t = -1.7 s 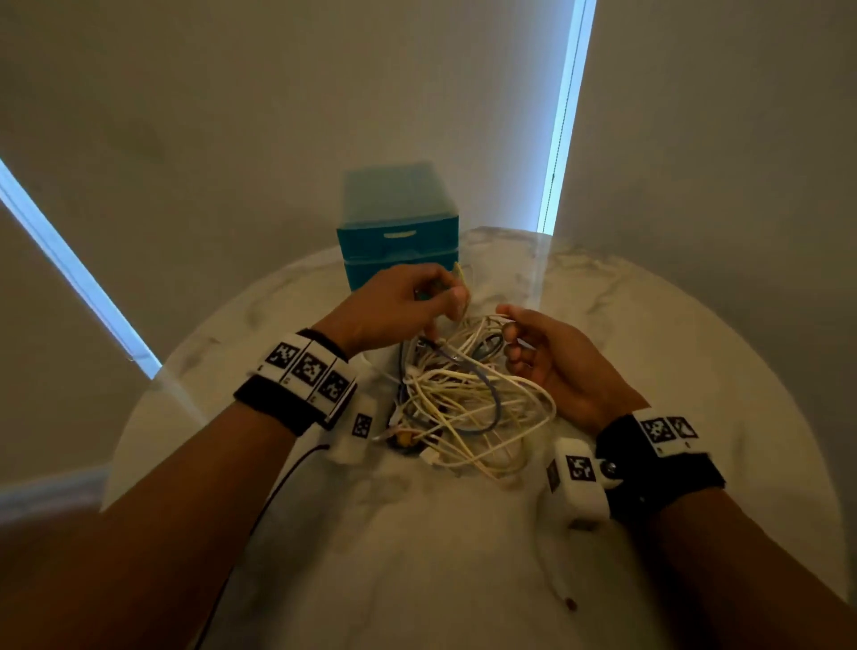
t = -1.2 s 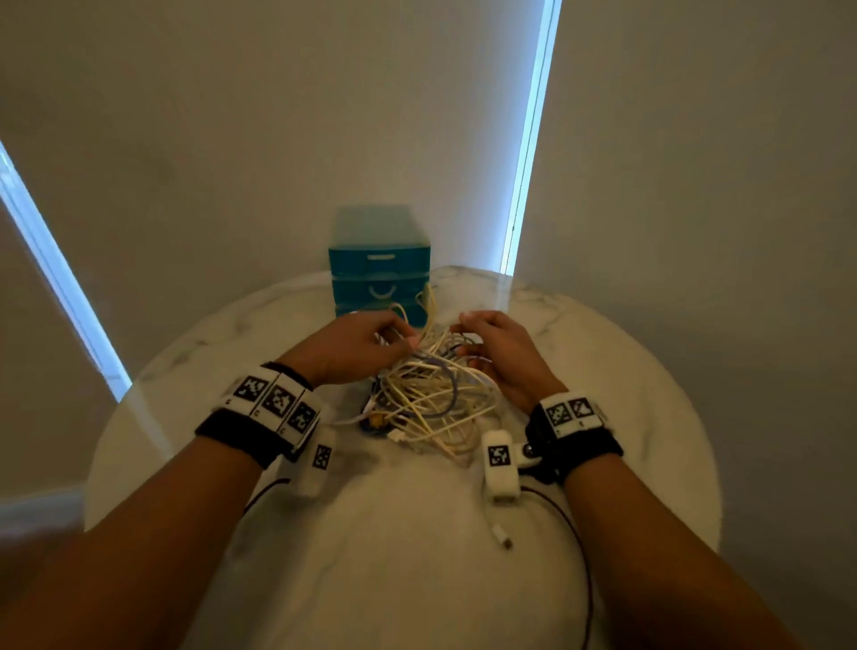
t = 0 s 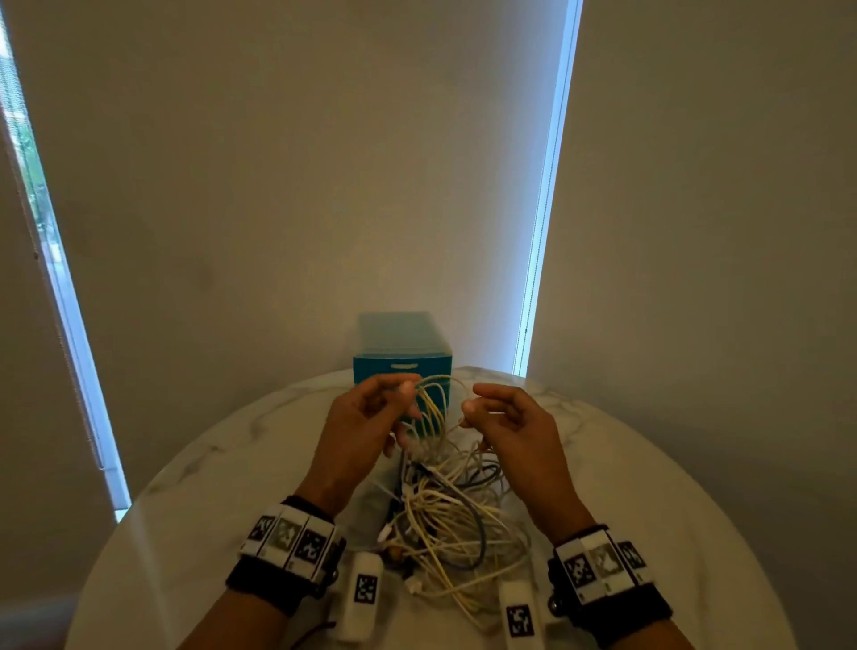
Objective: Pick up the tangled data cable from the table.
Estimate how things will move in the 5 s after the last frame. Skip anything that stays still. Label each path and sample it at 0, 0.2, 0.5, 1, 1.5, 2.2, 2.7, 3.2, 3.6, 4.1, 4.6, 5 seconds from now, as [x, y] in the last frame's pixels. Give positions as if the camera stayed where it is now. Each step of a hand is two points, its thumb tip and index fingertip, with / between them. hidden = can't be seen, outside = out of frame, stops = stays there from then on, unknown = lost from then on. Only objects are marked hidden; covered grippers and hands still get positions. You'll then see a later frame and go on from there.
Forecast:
tangled bundle of white data cables: [449, 509] [444, 511] [432, 502] [437, 499] [434, 502] [435, 510] [419, 507] [421, 501] [434, 489] [436, 506] [420, 489] [426, 501]
left hand: [404, 383]/[416, 376] [348, 349]/[364, 339] [360, 349]/[367, 322] [380, 373]/[378, 355] [382, 363]/[388, 365] [362, 364]/[366, 367] [330, 353]/[337, 354] [355, 352]/[366, 348] [410, 398]/[413, 372] [420, 377]/[423, 370] [372, 345]/[373, 329] [407, 388]/[417, 375]
right hand: [471, 406]/[478, 389] [429, 440]/[428, 424] [407, 411]/[412, 414] [466, 221]/[468, 235] [416, 339]/[420, 339] [438, 376]/[439, 369] [475, 404]/[503, 402] [435, 339]/[438, 350] [478, 219]/[484, 239] [409, 250]/[400, 275] [419, 364]/[429, 382] [483, 253]/[473, 272]

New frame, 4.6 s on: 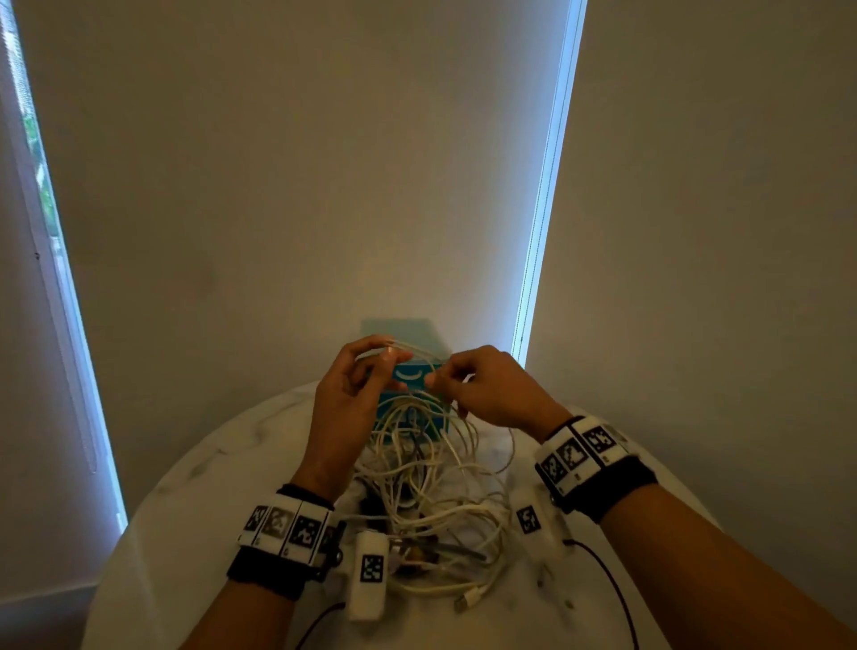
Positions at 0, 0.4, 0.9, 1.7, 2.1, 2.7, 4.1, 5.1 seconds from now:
tangled bundle of white data cables: [428, 493] [436, 505] [441, 508] [421, 498] [426, 498] [428, 492] [424, 501] [421, 504]
left hand: [387, 354]/[387, 338] [418, 396]/[427, 383] [446, 394]/[451, 392] [362, 343]/[366, 345] [369, 354]/[373, 359] [348, 359]/[393, 372] [380, 314]/[399, 305] [351, 300]/[356, 307]
right hand: [429, 372]/[438, 389] [494, 268]/[483, 286] [461, 260]/[438, 273] [453, 445]/[452, 447] [478, 323]/[464, 324] [448, 376]/[426, 385] [403, 352]/[401, 395] [446, 277]/[431, 311]

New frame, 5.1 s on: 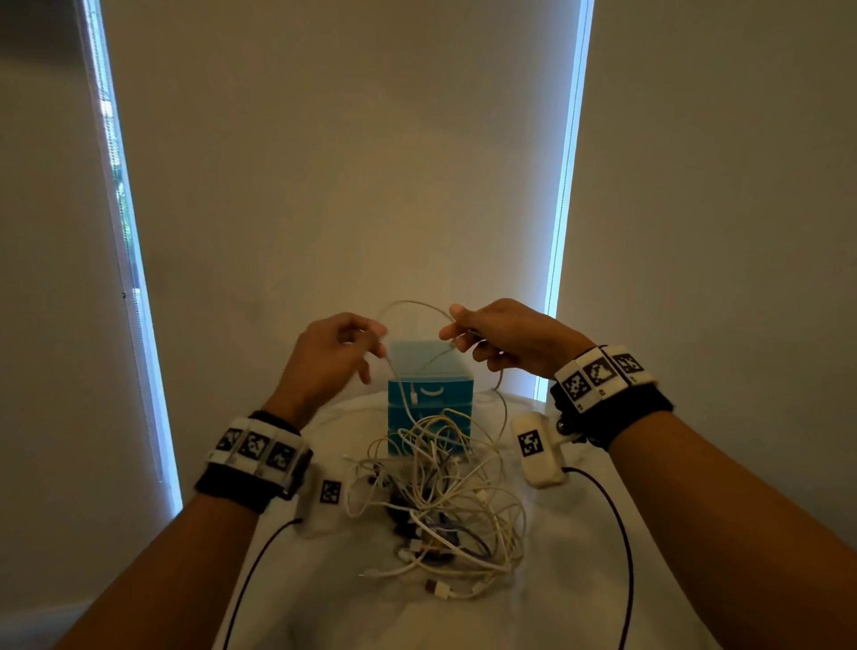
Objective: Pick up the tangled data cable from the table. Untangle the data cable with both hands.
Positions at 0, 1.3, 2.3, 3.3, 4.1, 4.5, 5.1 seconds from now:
tangled bundle of white data cables: [439, 499] [445, 501] [449, 499] [447, 493] [458, 500] [446, 492] [450, 489]
left hand: [379, 328]/[383, 333] [402, 322]/[408, 342] [448, 336]/[442, 358] [462, 343]/[457, 364] [480, 405]/[483, 398] [444, 343]/[444, 358] [465, 338]/[456, 336]
right hand: [456, 306]/[446, 335] [459, 389]/[472, 386] [459, 431]/[471, 414] [447, 375]/[452, 379] [524, 296]/[504, 293] [473, 415]/[456, 433] [475, 360]/[464, 379]

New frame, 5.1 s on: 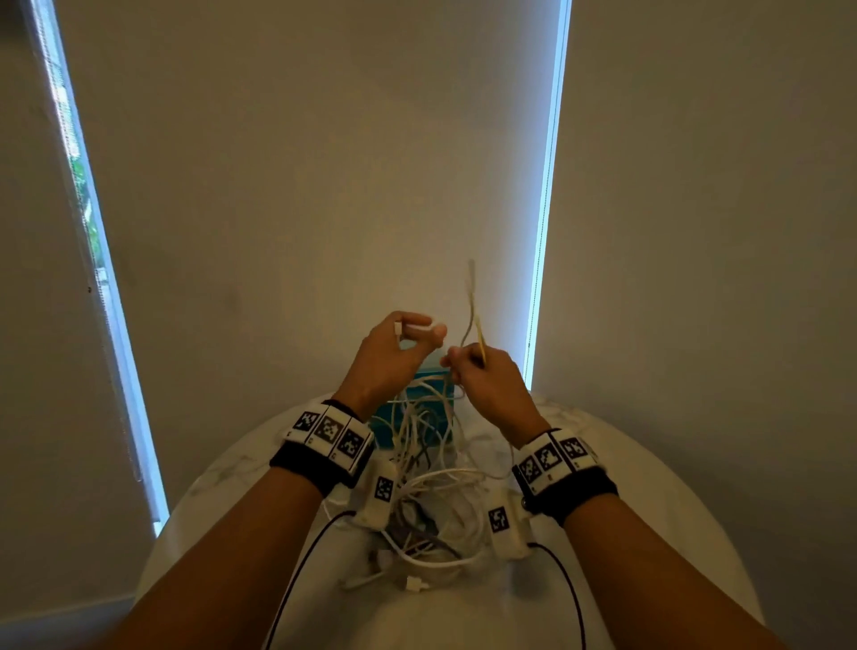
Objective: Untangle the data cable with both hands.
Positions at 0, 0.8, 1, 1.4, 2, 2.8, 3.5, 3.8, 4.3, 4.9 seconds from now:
tangled bundle of white data cables: [428, 482] [437, 484] [436, 471] [427, 474] [424, 482] [428, 490] [401, 463] [381, 489] [402, 480] [428, 500]
left hand: [442, 325]/[434, 323] [452, 401]/[453, 410] [435, 381]/[437, 401] [407, 342]/[417, 361] [425, 347]/[435, 365] [460, 356]/[442, 374] [226, 236]/[251, 223] [176, 214]/[205, 203] [381, 363]/[394, 377] [430, 356]/[441, 431]
right hand: [453, 348]/[442, 368] [496, 307]/[475, 306] [469, 372]/[452, 381] [450, 425]/[435, 446] [489, 370]/[462, 380] [443, 396]/[431, 412] [513, 348]/[502, 331] [282, 372]/[284, 380] [427, 384]/[419, 379] [458, 409]/[448, 406]

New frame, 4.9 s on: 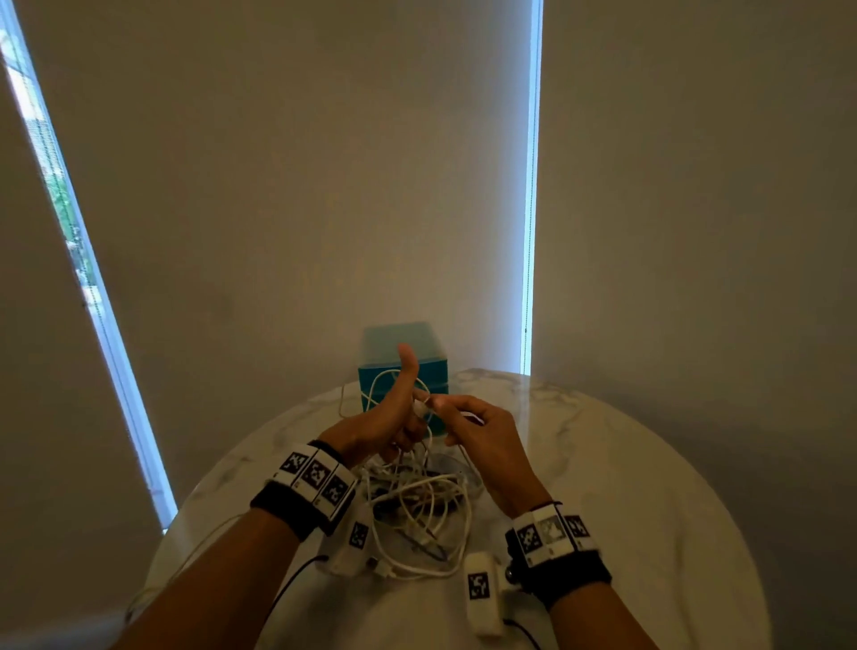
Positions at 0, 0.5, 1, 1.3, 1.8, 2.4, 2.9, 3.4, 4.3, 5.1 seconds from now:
tangled bundle of white data cables: [418, 489] [401, 478] [386, 480] [390, 476] [416, 489] [405, 484] [410, 479] [399, 492] [410, 482] [406, 485]
left hand: [412, 347]/[428, 421] [347, 344]/[384, 408] [244, 300]/[237, 330] [325, 356]/[336, 367] [415, 376]/[429, 412] [317, 377]/[372, 402] [399, 402]/[401, 409] [353, 372]/[365, 371] [401, 392]/[405, 393] [409, 426]/[410, 416]
right hand: [444, 398]/[434, 396] [457, 356]/[456, 358] [408, 374]/[407, 373] [413, 396]/[413, 392] [429, 398]/[429, 395] [430, 417]/[424, 408] [474, 382]/[471, 368] [389, 435]/[388, 431] [439, 395]/[441, 394] [490, 374]/[489, 373]

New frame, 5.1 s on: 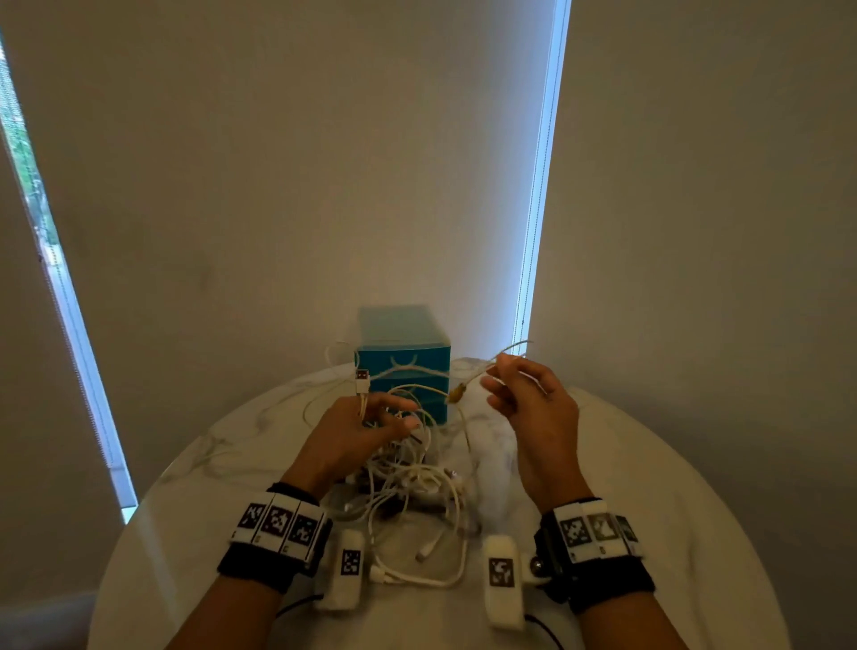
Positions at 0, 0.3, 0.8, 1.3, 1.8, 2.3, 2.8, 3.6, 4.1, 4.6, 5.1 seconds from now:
left hand: [413, 415]/[414, 404] [439, 401]/[446, 403] [451, 443]/[447, 449] [416, 388]/[438, 400] [326, 344]/[358, 366] [483, 483]/[458, 514] [381, 351]/[408, 389] [300, 334]/[318, 338] [339, 337]/[353, 362] [414, 370]/[421, 386] [285, 334]/[311, 342]
right hand: [508, 363]/[505, 363] [491, 370]/[484, 370] [475, 327]/[473, 376] [454, 267]/[426, 282] [455, 420]/[447, 420] [471, 373]/[456, 366] [487, 378]/[465, 379] [459, 407]/[464, 415] [485, 408]/[478, 373] [467, 409]/[471, 357] [438, 445]/[459, 450]

